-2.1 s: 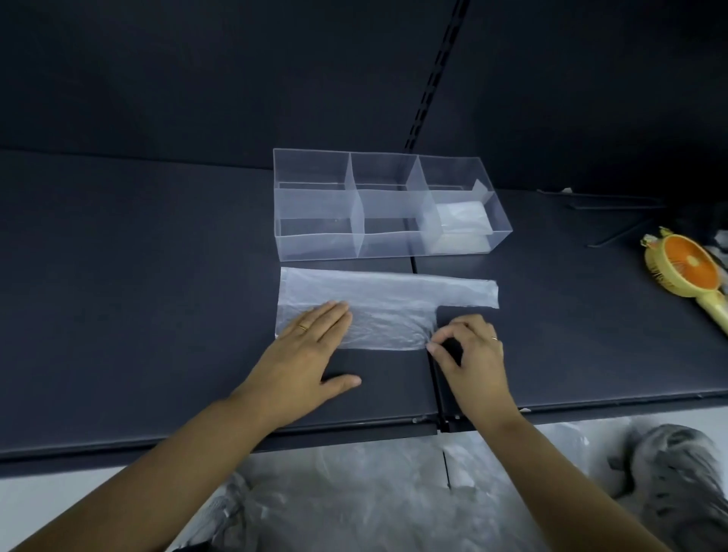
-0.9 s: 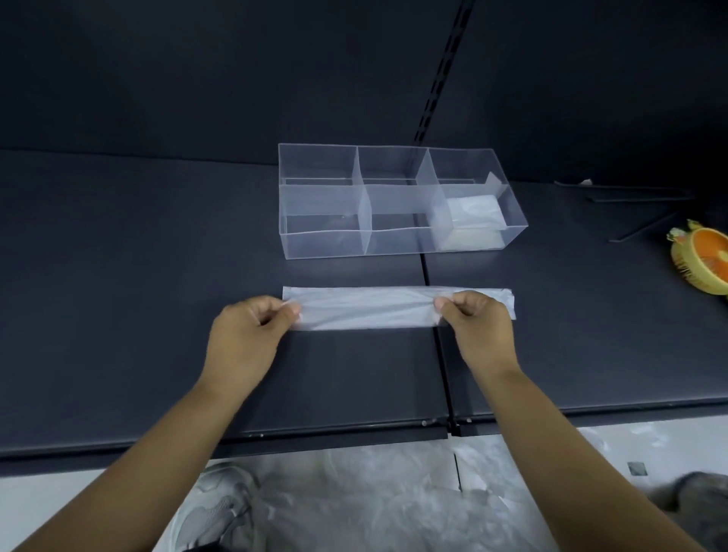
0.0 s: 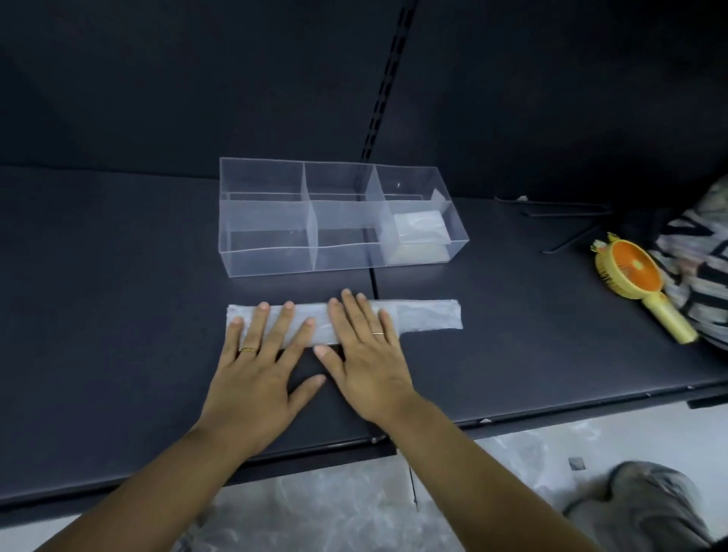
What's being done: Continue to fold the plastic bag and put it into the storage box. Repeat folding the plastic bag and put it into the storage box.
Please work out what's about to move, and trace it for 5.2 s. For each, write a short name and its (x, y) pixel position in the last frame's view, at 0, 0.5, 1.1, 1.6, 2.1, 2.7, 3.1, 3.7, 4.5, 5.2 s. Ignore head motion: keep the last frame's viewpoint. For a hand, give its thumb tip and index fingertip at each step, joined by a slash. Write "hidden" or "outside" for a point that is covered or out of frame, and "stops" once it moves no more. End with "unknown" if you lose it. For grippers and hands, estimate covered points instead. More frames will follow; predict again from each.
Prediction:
translucent plastic bag: (336, 320) (341, 321) (356, 369) (338, 350) (321, 352) (318, 339) (314, 339) (313, 335) (329, 334) (419, 228)
left hand: (321, 370)/(304, 326) (318, 375)/(302, 327) (482, 443)/(455, 349) (347, 319)/(366, 317) (254, 300)/(256, 277) (321, 345)/(311, 373) (277, 310)/(277, 292) (323, 360)/(287, 298) (330, 327)/(332, 295) (338, 384)/(319, 346)
right hand: (320, 344)/(335, 295) (441, 311)/(445, 313) (437, 410)/(449, 401) (362, 346)/(349, 357) (363, 368)/(367, 356) (347, 367)/(336, 332) (334, 344)/(335, 339) (324, 345)/(340, 350) (340, 328)/(340, 301) (443, 224)/(450, 219)

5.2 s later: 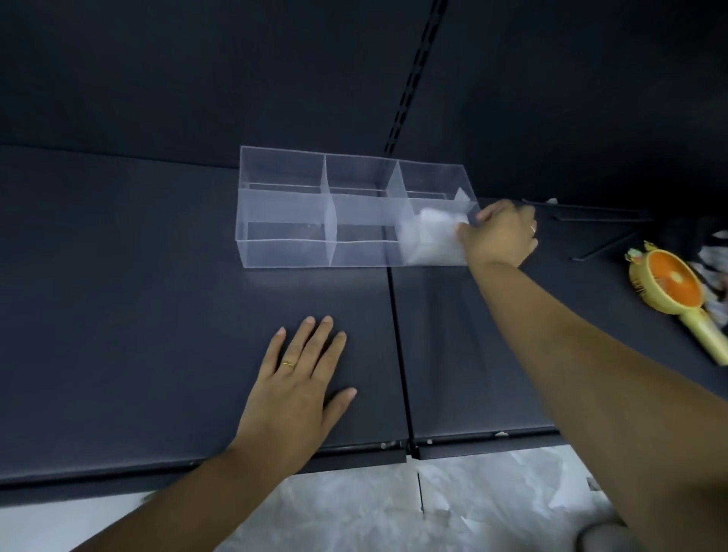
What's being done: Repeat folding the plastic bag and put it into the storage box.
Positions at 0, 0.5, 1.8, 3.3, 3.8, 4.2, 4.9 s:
translucent plastic bag: hidden (359, 547) (309, 477) (319, 438) (322, 467) (319, 419) (284, 396)
left hand: (349, 385)/(332, 344) (328, 413)/(313, 353) (375, 367)/(393, 336) (268, 284)/(249, 336) (318, 296)/(323, 292) (272, 285)/(278, 302) (211, 290)/(216, 298)
right hand: (467, 225)/(474, 220) (419, 487)/(422, 493) (441, 370)/(441, 382) (422, 346)/(417, 348) (413, 299)/(413, 313) (438, 303)/(446, 324) (421, 355)/(439, 378)

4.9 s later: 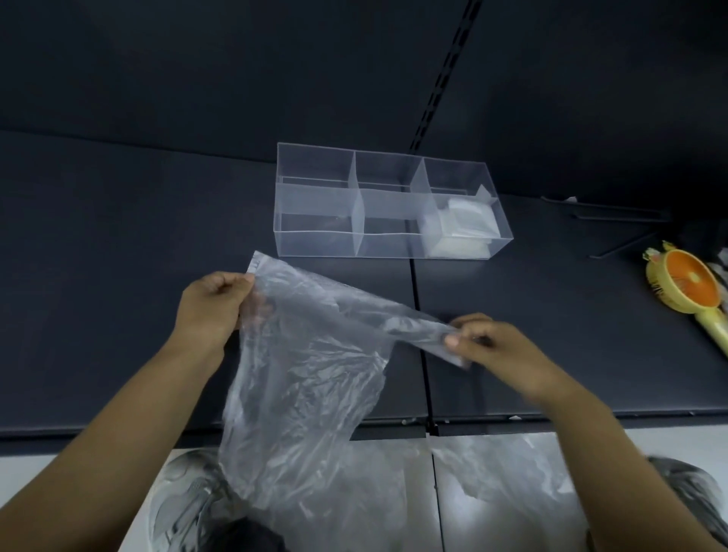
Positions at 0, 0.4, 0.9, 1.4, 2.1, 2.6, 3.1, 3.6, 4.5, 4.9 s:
translucent plastic bag: (318, 370) (344, 335) (341, 353) (323, 323) (326, 340) (337, 338) (335, 345) (342, 360) (331, 350) (342, 350)
left hand: (250, 275)/(255, 282) (260, 263)/(267, 270) (282, 377)/(303, 374) (221, 322)/(226, 345) (224, 352)/(219, 339) (242, 387)/(242, 364) (243, 393)/(236, 366) (263, 339)/(268, 316) (300, 321)/(285, 272) (304, 369)/(296, 322)
right hand: (443, 339)/(458, 362) (518, 275)/(525, 267) (379, 458)/(378, 429) (463, 420)/(466, 414) (489, 416)/(494, 423) (493, 360)/(504, 396) (479, 377)/(482, 361) (413, 364)/(410, 329) (332, 303)/(357, 266) (396, 333)/(420, 297)

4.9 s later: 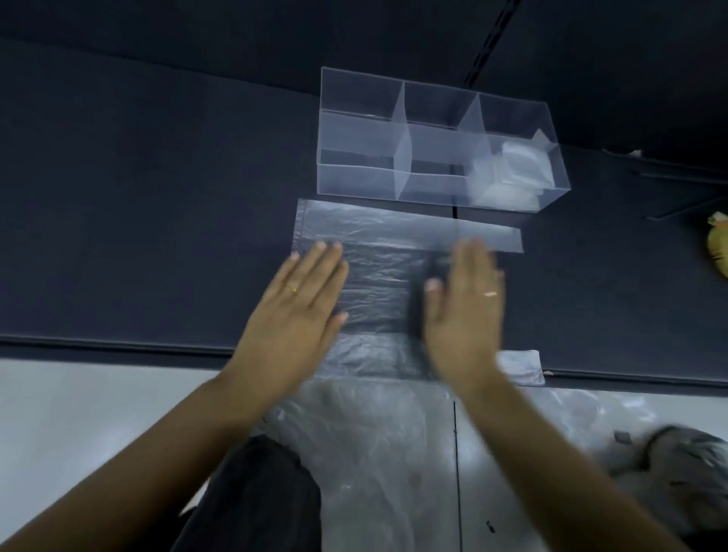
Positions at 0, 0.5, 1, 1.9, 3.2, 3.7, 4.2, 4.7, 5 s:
translucent plastic bag: (381, 293) (378, 297) (368, 309) (354, 270) (364, 273) (361, 273) (362, 269) (360, 266) (361, 261)
left hand: (343, 306)/(336, 261) (331, 363)/(314, 298) (303, 369)/(320, 358) (268, 235)/(262, 251) (311, 282)/(286, 225) (356, 318)/(348, 280) (355, 325)/(347, 282) (346, 301)/(352, 289) (283, 278)/(290, 272)
right hand: (437, 279)/(463, 244) (537, 336)/(565, 308) (452, 377)/(448, 375) (483, 249)/(490, 258) (412, 308)/(426, 277) (430, 302)/(426, 310) (423, 306)/(423, 316) (378, 311)/(375, 286) (408, 278)/(403, 282)

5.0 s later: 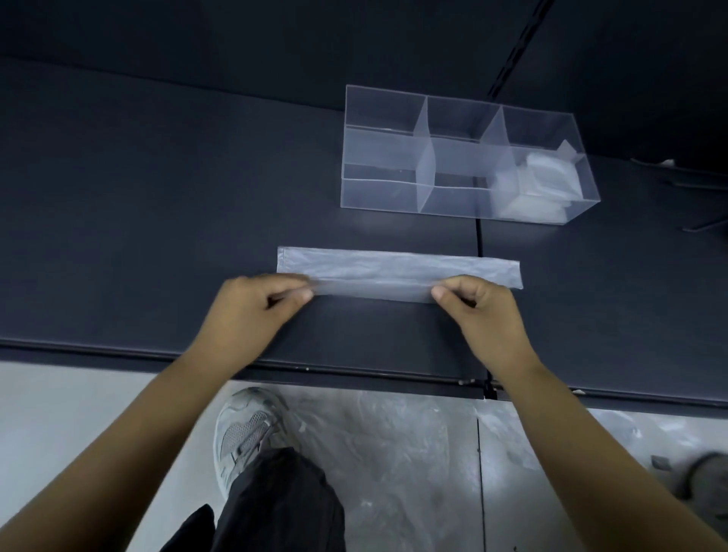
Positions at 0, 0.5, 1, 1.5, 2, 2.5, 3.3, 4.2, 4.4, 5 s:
translucent plastic bag: (384, 274) (381, 270) (390, 270) (393, 269) (393, 270) (428, 321) (397, 301) (399, 294) (404, 291) (399, 286)
left hand: (307, 290)/(314, 284) (283, 256)/(280, 254) (359, 298)/(339, 253) (362, 302)/(339, 257) (361, 302)/(340, 257) (516, 420)/(515, 322) (366, 261)/(376, 270) (420, 328)/(438, 309) (399, 287)/(410, 296) (394, 299)/(397, 267)
right hand: (431, 291)/(427, 295) (435, 257)/(436, 271) (438, 260)/(449, 250) (434, 297)/(453, 248) (499, 269)/(501, 274) (519, 395)/(512, 371) (437, 321)/(435, 314) (460, 314)/(454, 284) (423, 321)/(418, 292) (407, 287)/(407, 287)

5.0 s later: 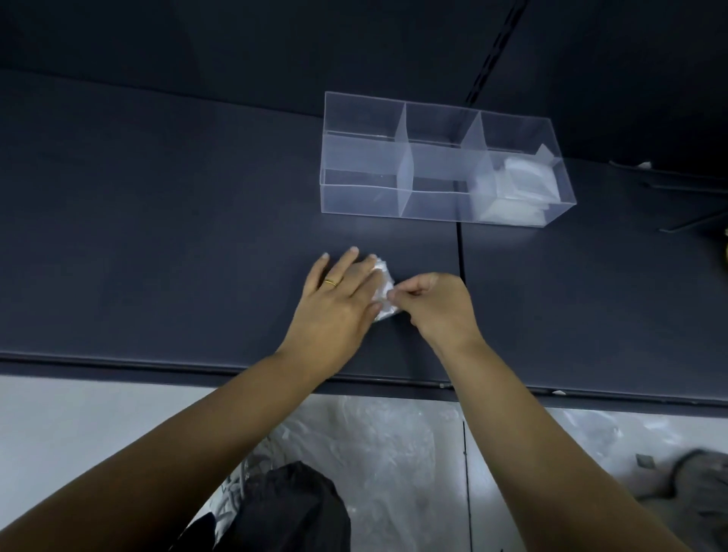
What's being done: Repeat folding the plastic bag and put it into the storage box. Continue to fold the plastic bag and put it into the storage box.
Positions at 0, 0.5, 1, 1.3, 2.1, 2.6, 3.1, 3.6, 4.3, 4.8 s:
translucent plastic bag: (379, 290) (371, 289) (367, 290) (390, 301) (528, 178) (532, 178) (531, 189) stops
translucent plastic bag: (366, 455) (366, 455) (366, 455) (366, 455) (366, 455) (366, 455) (366, 455) (402, 487) (437, 486) (414, 418)
left hand: (375, 303)/(377, 271) (380, 313)/(360, 246) (380, 327)/(335, 252) (409, 314)/(394, 253) (395, 314)/(403, 298) (396, 319)/(404, 297) (401, 365)/(389, 313) (400, 364)/(390, 308) (477, 432)/(481, 366) (426, 359)/(423, 366)
right hand: (387, 291)/(387, 291) (399, 292)/(414, 289) (376, 293)/(385, 296) (400, 298)/(416, 280) (560, 174)/(572, 168) (505, 173)/(507, 211) (424, 466)/(441, 448) (486, 477)/(480, 495) (502, 376)/(533, 431) (457, 426)/(467, 436)

